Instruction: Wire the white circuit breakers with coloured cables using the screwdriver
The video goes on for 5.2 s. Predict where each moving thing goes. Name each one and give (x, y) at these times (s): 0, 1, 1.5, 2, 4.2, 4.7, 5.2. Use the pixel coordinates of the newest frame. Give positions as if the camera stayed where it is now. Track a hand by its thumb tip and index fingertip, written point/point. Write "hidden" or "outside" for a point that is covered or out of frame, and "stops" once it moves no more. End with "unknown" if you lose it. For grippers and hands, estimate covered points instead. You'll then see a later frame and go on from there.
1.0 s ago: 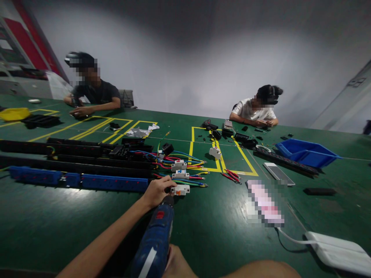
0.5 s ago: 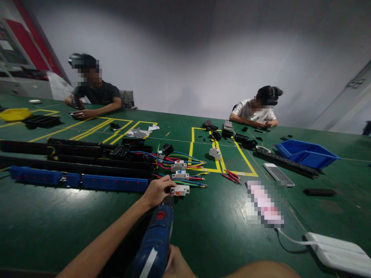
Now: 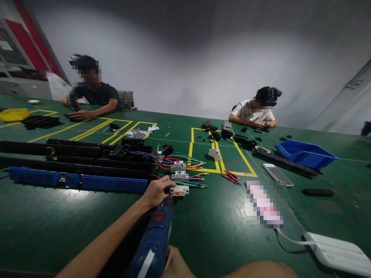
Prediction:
blue cordless screwdriver: hidden (156, 236) (158, 232) (160, 229) (158, 234) stops

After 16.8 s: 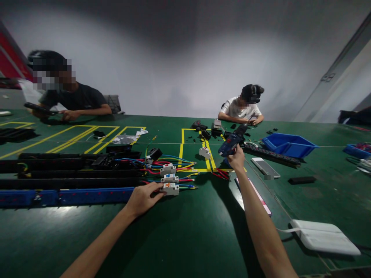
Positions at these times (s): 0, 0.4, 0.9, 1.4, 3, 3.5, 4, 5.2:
right hand: (227, 154)/(232, 145) (229, 151)/(239, 143) (228, 149)/(231, 148) (235, 162)/(238, 161) unknown

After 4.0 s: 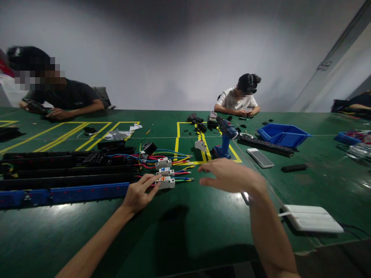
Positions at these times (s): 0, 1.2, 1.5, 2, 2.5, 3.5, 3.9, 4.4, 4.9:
short red cable: hidden hidden hidden (216, 168) (207, 158) (181, 179) (179, 179) (177, 181) (178, 183)

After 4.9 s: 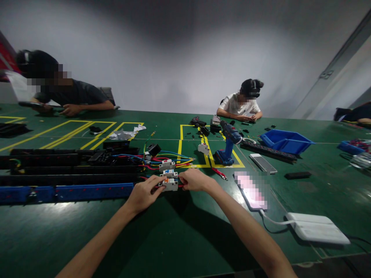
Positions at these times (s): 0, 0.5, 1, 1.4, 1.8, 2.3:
left hand: (164, 187)/(167, 177) (164, 188)/(167, 177) (164, 188)/(166, 175) (170, 191)/(171, 179) (173, 190)/(175, 181) (177, 189)/(176, 184)
right hand: (185, 187)/(185, 182) (194, 174)/(194, 171) (194, 175)/(195, 172) (195, 191)/(206, 191) (192, 187)/(205, 188) (191, 188)/(204, 187)

